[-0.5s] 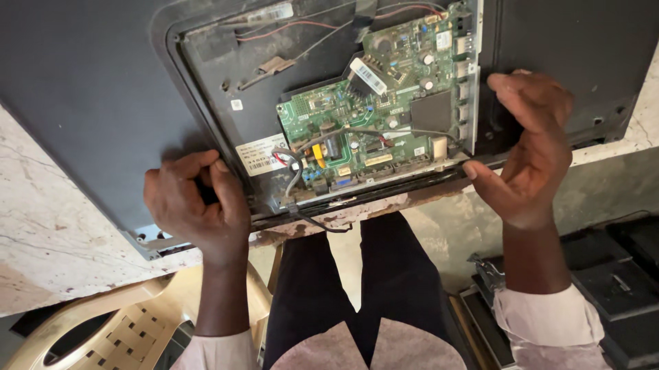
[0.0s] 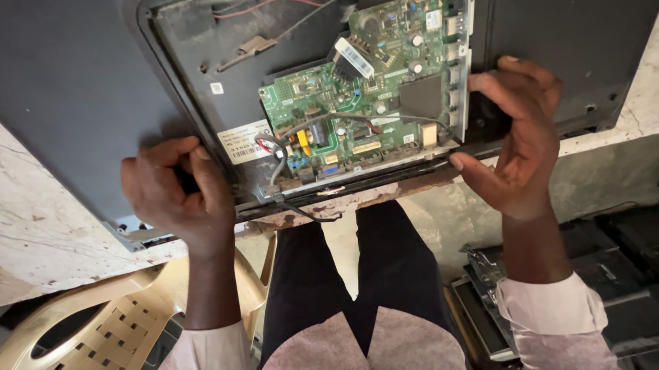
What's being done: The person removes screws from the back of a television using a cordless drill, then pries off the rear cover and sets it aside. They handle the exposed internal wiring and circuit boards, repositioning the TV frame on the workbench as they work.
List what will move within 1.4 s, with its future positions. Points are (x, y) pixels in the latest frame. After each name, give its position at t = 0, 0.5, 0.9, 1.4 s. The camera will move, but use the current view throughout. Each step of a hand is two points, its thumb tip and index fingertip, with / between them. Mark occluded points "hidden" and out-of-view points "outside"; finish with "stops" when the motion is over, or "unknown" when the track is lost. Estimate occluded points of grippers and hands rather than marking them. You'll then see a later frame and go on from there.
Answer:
right hand: (444, 153)/(480, 78) (445, 150)/(495, 75) (464, 148)/(508, 74) (464, 151)/(500, 89)

